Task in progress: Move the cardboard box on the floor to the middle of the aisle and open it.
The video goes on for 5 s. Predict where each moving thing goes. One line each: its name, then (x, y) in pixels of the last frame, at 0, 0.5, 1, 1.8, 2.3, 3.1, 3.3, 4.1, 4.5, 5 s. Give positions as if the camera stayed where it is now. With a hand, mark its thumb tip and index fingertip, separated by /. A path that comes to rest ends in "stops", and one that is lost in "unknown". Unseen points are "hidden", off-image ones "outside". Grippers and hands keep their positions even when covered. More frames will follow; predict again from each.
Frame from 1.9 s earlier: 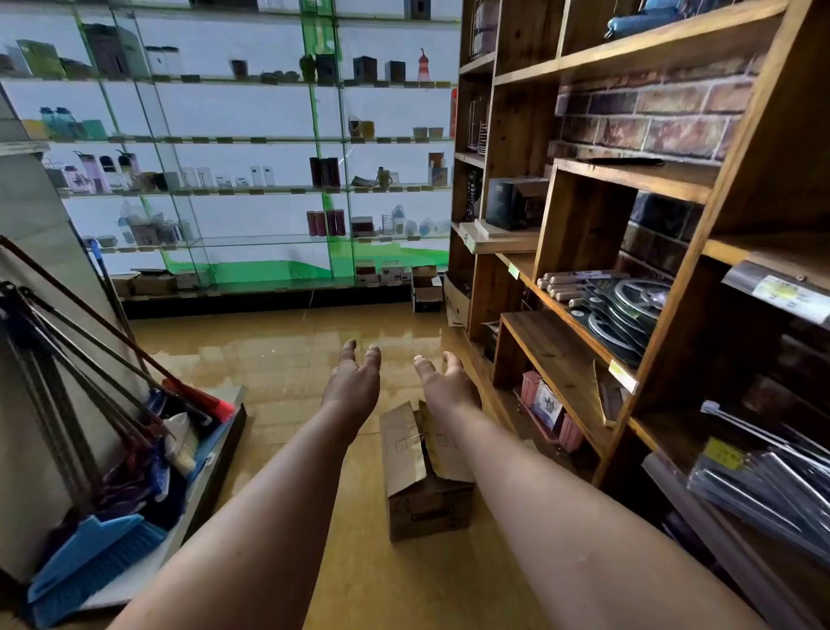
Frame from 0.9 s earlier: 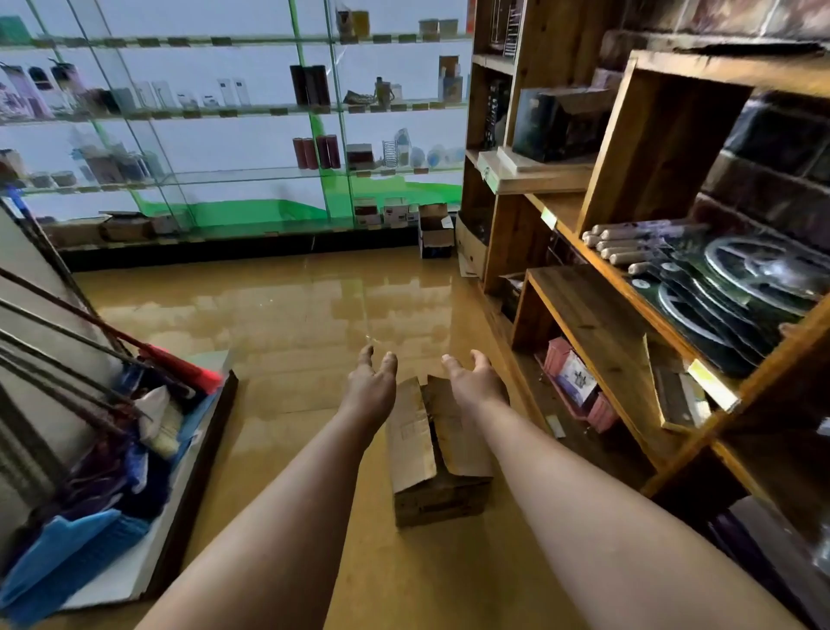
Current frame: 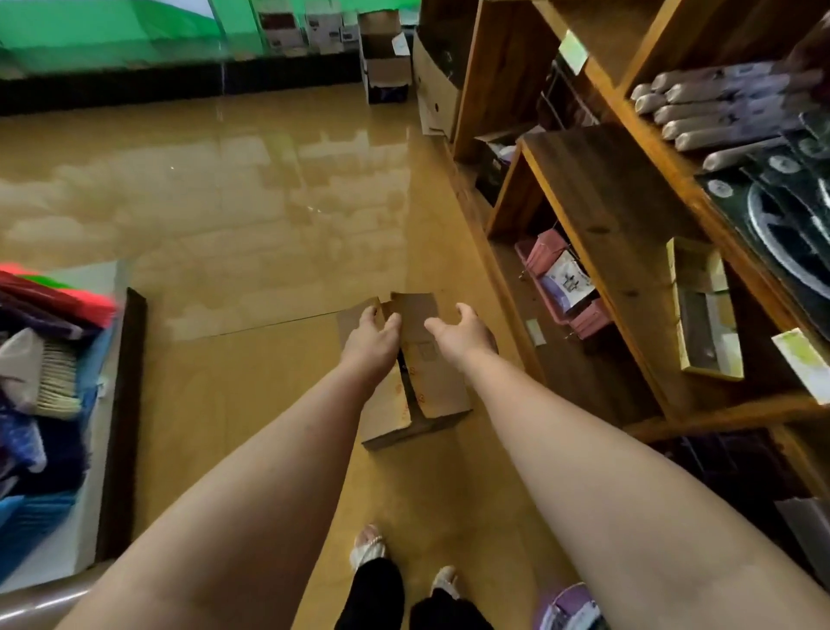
left hand: (394, 310)/(369, 303) (394, 301)/(375, 301) (377, 338)/(366, 336) (391, 348)/(358, 342) (387, 353)/(340, 352) (383, 356)/(336, 366) (381, 356)/(341, 369) (379, 354)/(346, 360) (370, 359)/(345, 358) (376, 359)/(358, 355)
right hand: (430, 314)/(459, 299) (420, 305)/(434, 294) (398, 338)/(403, 327) (404, 345)/(432, 324) (409, 345)/(443, 323) (412, 344)/(448, 334) (415, 343)/(448, 336) (424, 339)/(447, 333) (428, 342)/(446, 335) (430, 344)/(426, 350)

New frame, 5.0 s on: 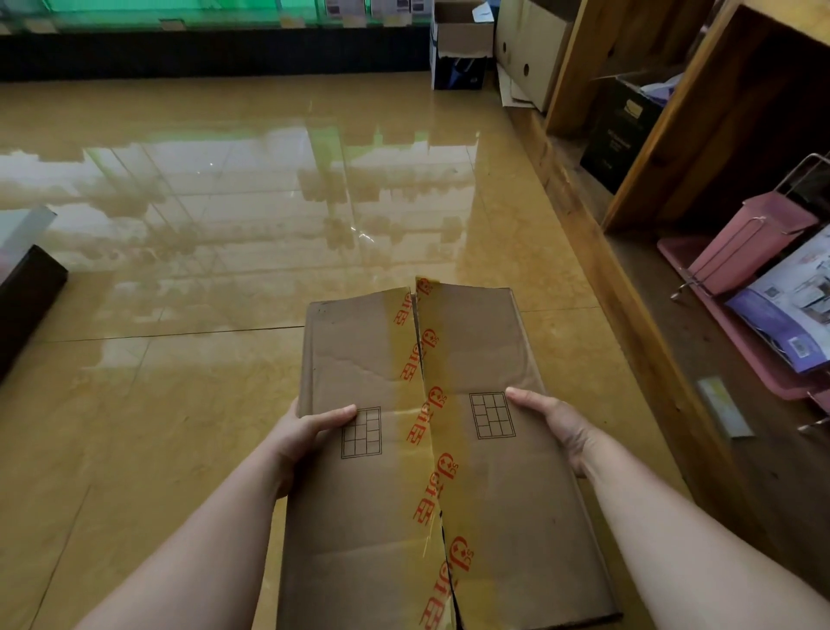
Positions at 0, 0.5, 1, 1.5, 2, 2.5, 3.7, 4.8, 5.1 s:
brown cardboard box: (431, 448) (423, 403) outside hidden hidden outside outside outside outside
left hand: (366, 413)/(336, 399) (348, 374)/(322, 360) outside unknown
right hand: (501, 397)/(489, 411) (513, 352)/(509, 339) outside unknown

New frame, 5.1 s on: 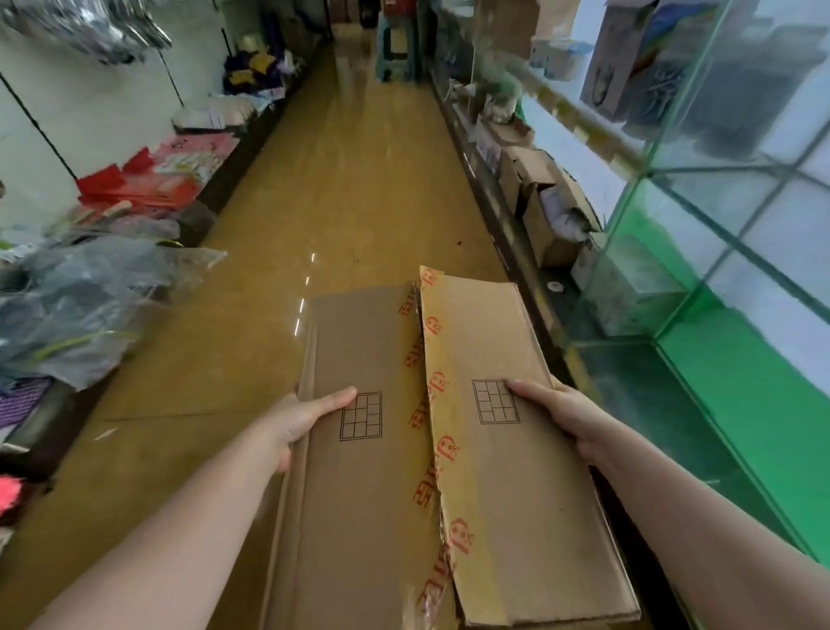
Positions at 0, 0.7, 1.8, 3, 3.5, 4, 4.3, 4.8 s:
brown cardboard box: (431, 448) (454, 454) (451, 453) (404, 453) (405, 457) (420, 452) (424, 452) (462, 442)
left hand: (367, 394)/(345, 399) (408, 408)/(364, 414) (466, 433)/(447, 392) (277, 442)/(269, 399) (339, 427)/(333, 383) (466, 427)/(457, 399) (465, 399)/(458, 380) (586, 398)/(583, 387)
right hand: (504, 383)/(508, 381) (503, 407)/(513, 405) (456, 406)/(464, 377) (302, 427)/(300, 405) (350, 412)/(344, 387) (461, 416)/(444, 385) (466, 403)/(449, 383) (573, 361)/(567, 356)

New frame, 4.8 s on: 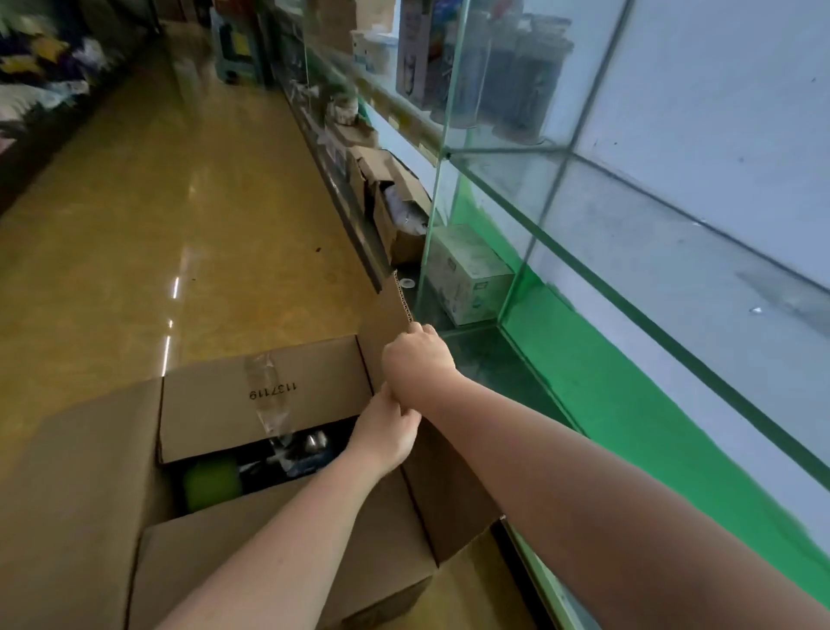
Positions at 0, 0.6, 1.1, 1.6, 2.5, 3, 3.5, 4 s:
brown cardboard box: (279, 481) (281, 483) (288, 484) (291, 488) (282, 462) (286, 417) (291, 433) (284, 473)
left hand: (414, 397)/(415, 385) (435, 418)/(435, 375) (339, 422)/(333, 404) (267, 438)/(265, 411) (224, 318)/(234, 305) (253, 324)/(251, 291) (248, 340)/(243, 311) (264, 424)/(262, 427)
right hand: (399, 359)/(396, 354) (448, 409)/(445, 388) (351, 407)/(348, 394) (302, 431)/(291, 413) (278, 322)/(270, 310) (273, 332)/(267, 297) (261, 337)/(268, 305) (274, 416)/(275, 417)

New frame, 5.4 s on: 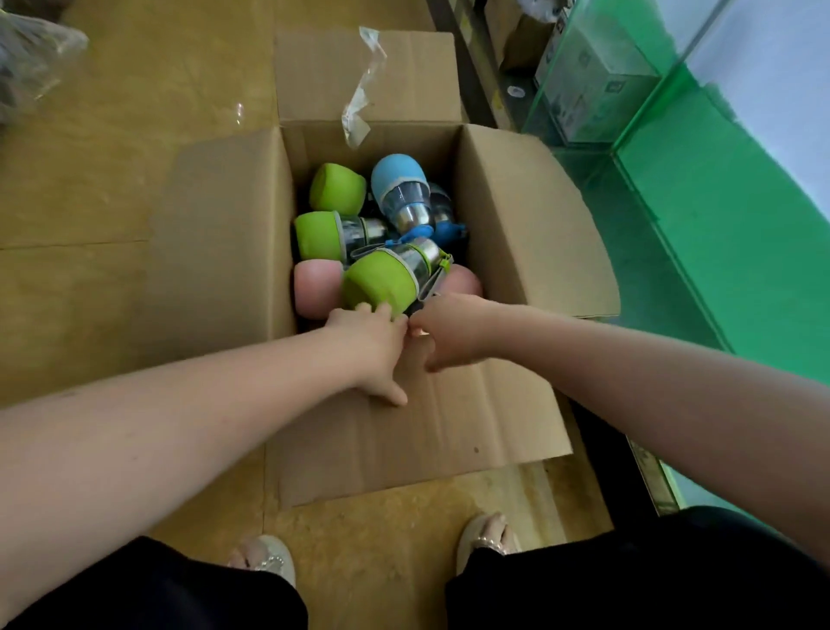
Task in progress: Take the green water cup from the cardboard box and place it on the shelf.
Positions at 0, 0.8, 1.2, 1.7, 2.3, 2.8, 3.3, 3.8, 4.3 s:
brown cardboard box: (386, 273) (382, 239) stops
green water cup with steel lid: (393, 275) (393, 275) (400, 293) (406, 290) (381, 208) outside hidden hidden hidden
left hand: (409, 401)/(397, 329) (409, 308)/(388, 290) (406, 277)/(391, 252) (415, 308)/(391, 244) (409, 224)/(354, 174) outside unknown
right hand: (418, 360)/(417, 342) (414, 291)/(410, 285) (424, 243)/(420, 243) (413, 259)/(422, 285) (357, 173)/(392, 185) outside unknown

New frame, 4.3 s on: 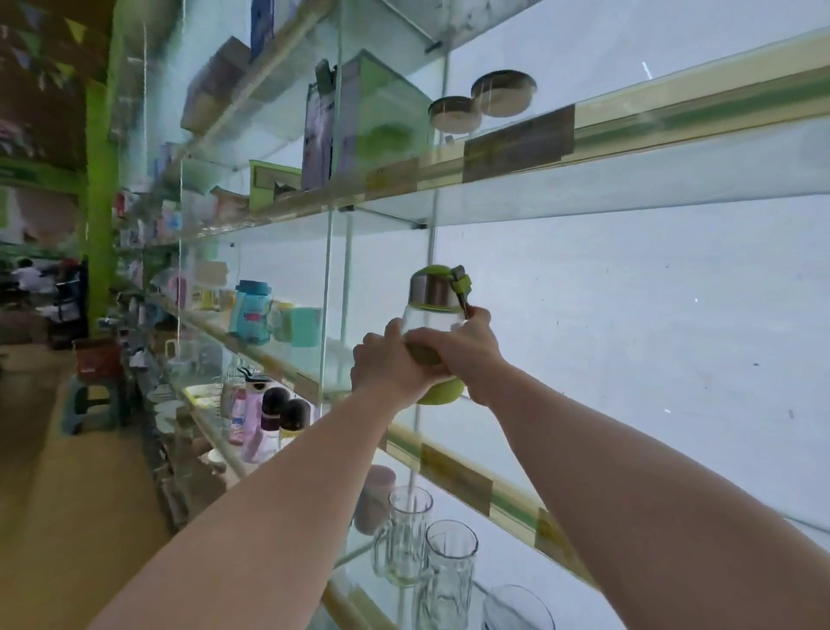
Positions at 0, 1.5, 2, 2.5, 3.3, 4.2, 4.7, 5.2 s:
green water cup with steel lid: (436, 334) (425, 348) (417, 354) (417, 354) hidden hidden hidden hidden
left hand: (458, 364)/(402, 322) (417, 371)/(394, 331) (284, 429)/(277, 389) outside outside outside outside outside
right hand: (405, 331)/(455, 316) (415, 351)/(450, 352) (276, 415)/(284, 418) outside outside outside unknown

